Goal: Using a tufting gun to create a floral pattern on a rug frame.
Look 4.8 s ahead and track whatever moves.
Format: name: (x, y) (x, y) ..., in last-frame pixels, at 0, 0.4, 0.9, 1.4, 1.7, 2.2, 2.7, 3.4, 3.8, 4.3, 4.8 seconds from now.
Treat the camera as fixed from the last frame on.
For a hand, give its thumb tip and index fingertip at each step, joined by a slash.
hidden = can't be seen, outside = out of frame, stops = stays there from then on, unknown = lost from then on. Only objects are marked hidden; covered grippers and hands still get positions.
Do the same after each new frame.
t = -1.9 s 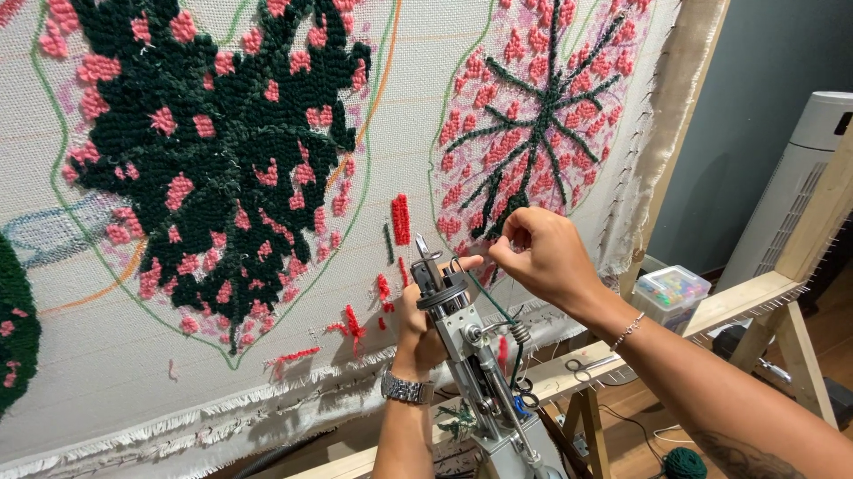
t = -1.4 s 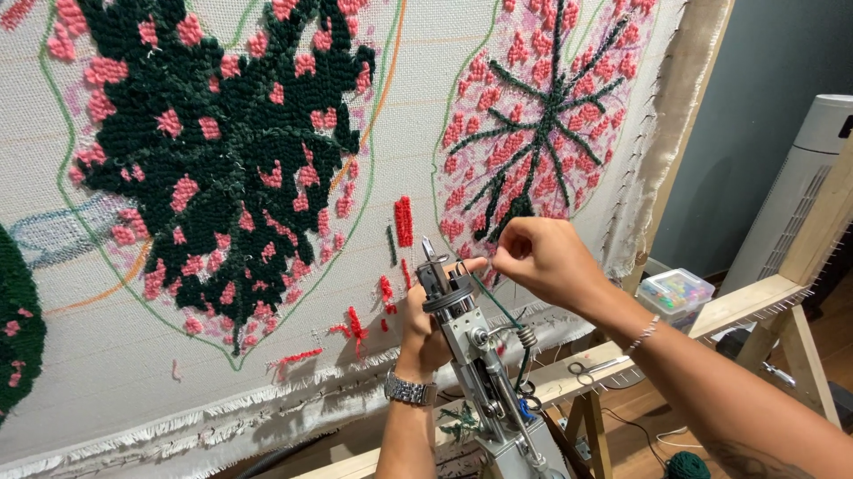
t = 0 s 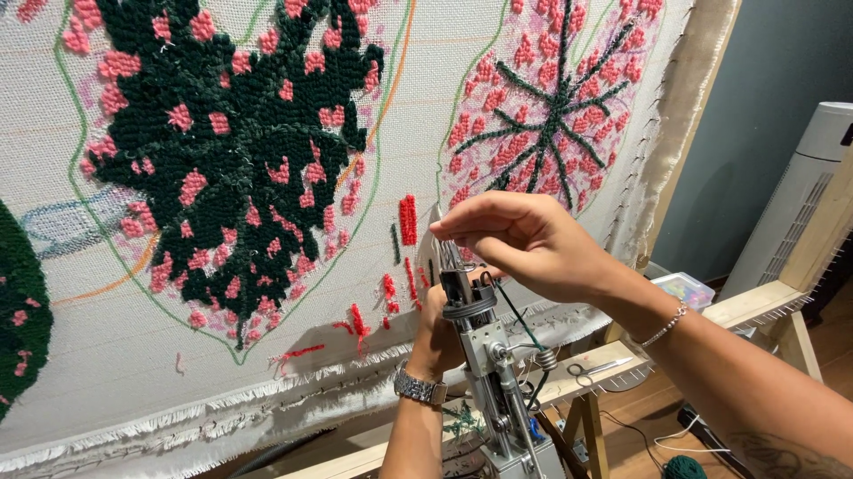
silver and blue tufting gun: (504, 406) (508, 405) (503, 398) (518, 399) (526, 401) (533, 404) (539, 404) (536, 405) (543, 407) stops
dark green yarn strand: (517, 314) (516, 311) (514, 304) (532, 309) (538, 312) (544, 309) (544, 302) (540, 295) (545, 291) (550, 297) (552, 311)
wire threader with yarn tassel: (433, 255) (433, 257) (429, 259) (410, 263) (387, 261) (425, 281) (425, 277) (438, 298) (448, 304) (435, 297) (424, 286)
left hand: (459, 297)/(499, 282) (484, 291)/(497, 267) (469, 287)/(497, 267) (486, 301)/(502, 269) (496, 288)/(516, 273) (509, 299)/(511, 293) (498, 293)/(506, 277) (482, 305)/(482, 287) (487, 296)/(486, 254) (489, 296)/(493, 256) (498, 298)/(509, 264)
right hand: (469, 249)/(443, 231) (477, 245)/(451, 226) (471, 230)/(450, 219) (477, 244)/(443, 211) (489, 247)/(446, 227) (509, 274)/(457, 243) (527, 270)/(503, 260) (562, 289)/(580, 291) (560, 300)/(582, 303) (534, 288)/(557, 299) (506, 276)/(523, 260)

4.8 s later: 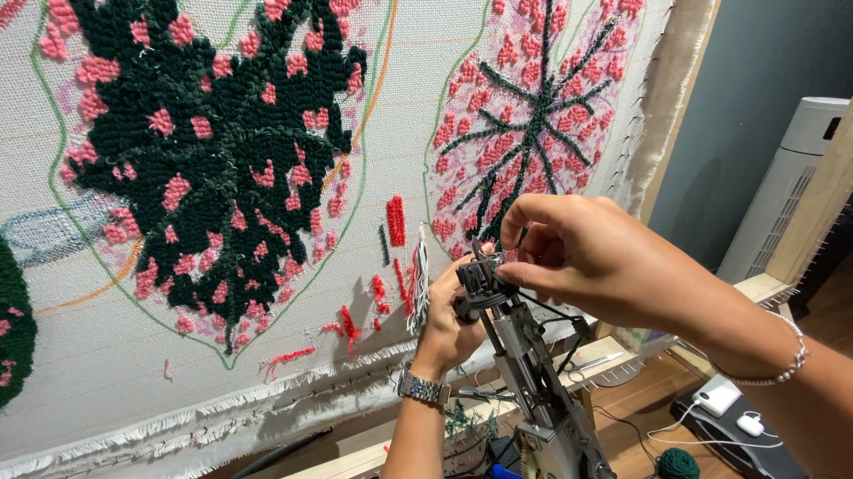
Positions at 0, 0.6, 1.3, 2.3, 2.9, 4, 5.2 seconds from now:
silver and blue tufting gun: (544, 402) (527, 413) (492, 416) (436, 414) (443, 411) (484, 400) (576, 381)
dark green yarn strand: (544, 306) (551, 341) (486, 255) (461, 278) (465, 286) (485, 283) (570, 246)
wire threader with yarn tassel: (418, 286) (459, 279) (572, 306) (570, 399) (541, 421) (567, 289) (573, 296)
left hand: (492, 296)/(502, 262) (508, 314)/(519, 311) (512, 318)/(499, 265) (477, 289)/(469, 263) (478, 288)/(479, 284) (445, 291)/(474, 274) (443, 284)/(437, 288)
right hand: (498, 273)/(515, 258) (518, 289)/(474, 249) (539, 252)/(522, 247) (538, 278)/(535, 289) (503, 291)/(500, 302) (609, 190)/(612, 191) (669, 264)/(673, 264)

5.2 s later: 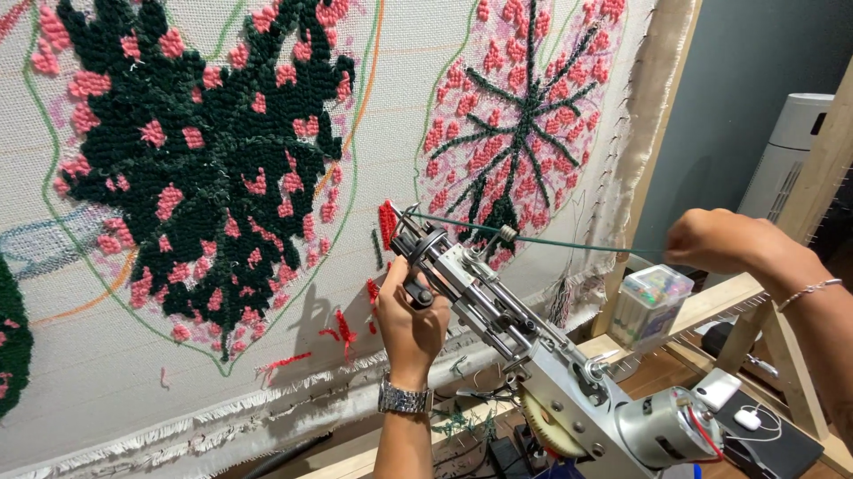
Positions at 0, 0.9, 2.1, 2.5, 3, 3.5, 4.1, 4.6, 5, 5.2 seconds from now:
silver and blue tufting gun: (566, 379) (567, 377) (573, 377) (583, 363) (583, 323) (700, 279) (715, 286) (706, 288) stops
dark green yarn strand: (560, 243) (541, 254) (560, 258) (457, 215) (429, 198) (522, 183) (538, 190) stops
left hand: (431, 286)/(425, 290) (424, 277)/(423, 289) (431, 276)/(428, 286) (428, 272)/(426, 282) (422, 269)/(427, 275) (530, 293)/(511, 264) (539, 288)/(537, 267) (536, 287)/(540, 274) stops
right hand: (658, 258)/(663, 258) (577, 288)/(576, 287) (612, 293)/(617, 291) (607, 338)/(583, 314) (677, 378)/(593, 346) (792, 324)/(714, 314) (749, 356)/(718, 344) (738, 369)/(716, 353) (729, 370)/(714, 341) (730, 372)/(715, 348)

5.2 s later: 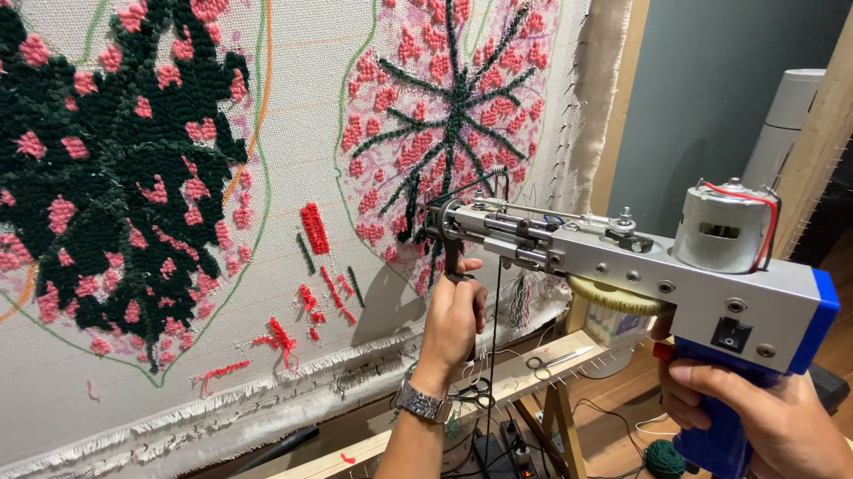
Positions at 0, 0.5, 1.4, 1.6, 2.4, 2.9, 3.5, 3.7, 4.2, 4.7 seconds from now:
silver and blue tufting gun: (646, 277) (645, 275) (644, 274) (632, 268) (567, 255) (576, 253) (670, 243) (695, 233) (658, 247) (639, 244)
dark green yarn strand: (477, 181) (479, 173) (476, 166) (471, 163) (469, 283) (487, 273) (496, 135) (509, 124) (487, 153) (480, 159)
left hand: (469, 279)/(479, 266) (474, 276)/(481, 263) (470, 271)/(474, 249) (465, 267)/(471, 248) (432, 248)/(441, 268) (434, 243)/(445, 254) (527, 255)/(535, 257) (541, 260)/(537, 268) (520, 271)/(526, 272) (514, 274)/(513, 282)
right hand: (676, 369)/(668, 342) (673, 367)/(669, 337) (675, 370)/(671, 339) (662, 368)/(661, 335) (586, 343)/(587, 334) (597, 348)/(597, 328) (714, 352)/(689, 329) (734, 345)/(701, 321) (702, 348)/(674, 321) (680, 348)/(667, 318)

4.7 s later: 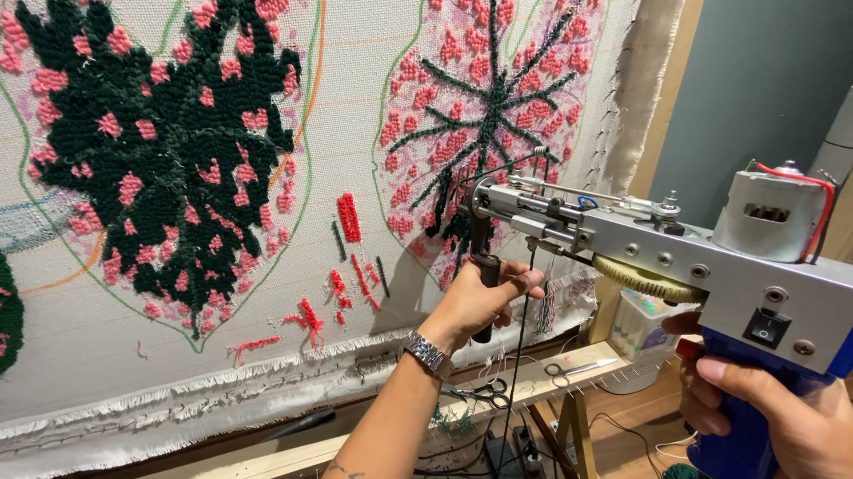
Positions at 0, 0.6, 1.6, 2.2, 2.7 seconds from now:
silver and blue tufting gun: (666, 255) (603, 258) (619, 250) (707, 246) (715, 249)
dark green yarn strand: (513, 162) (510, 277) (501, 139) (540, 142) (543, 144)
left hand: (537, 274)/(536, 283) (509, 255)/(507, 252) (515, 241)/(509, 227) (557, 265)/(568, 259) (567, 267)/(577, 255)
right hand: (700, 362)/(691, 332) (613, 350)/(611, 323) (620, 338)/(615, 310) (756, 363)/(726, 339) (760, 368)/(725, 343)

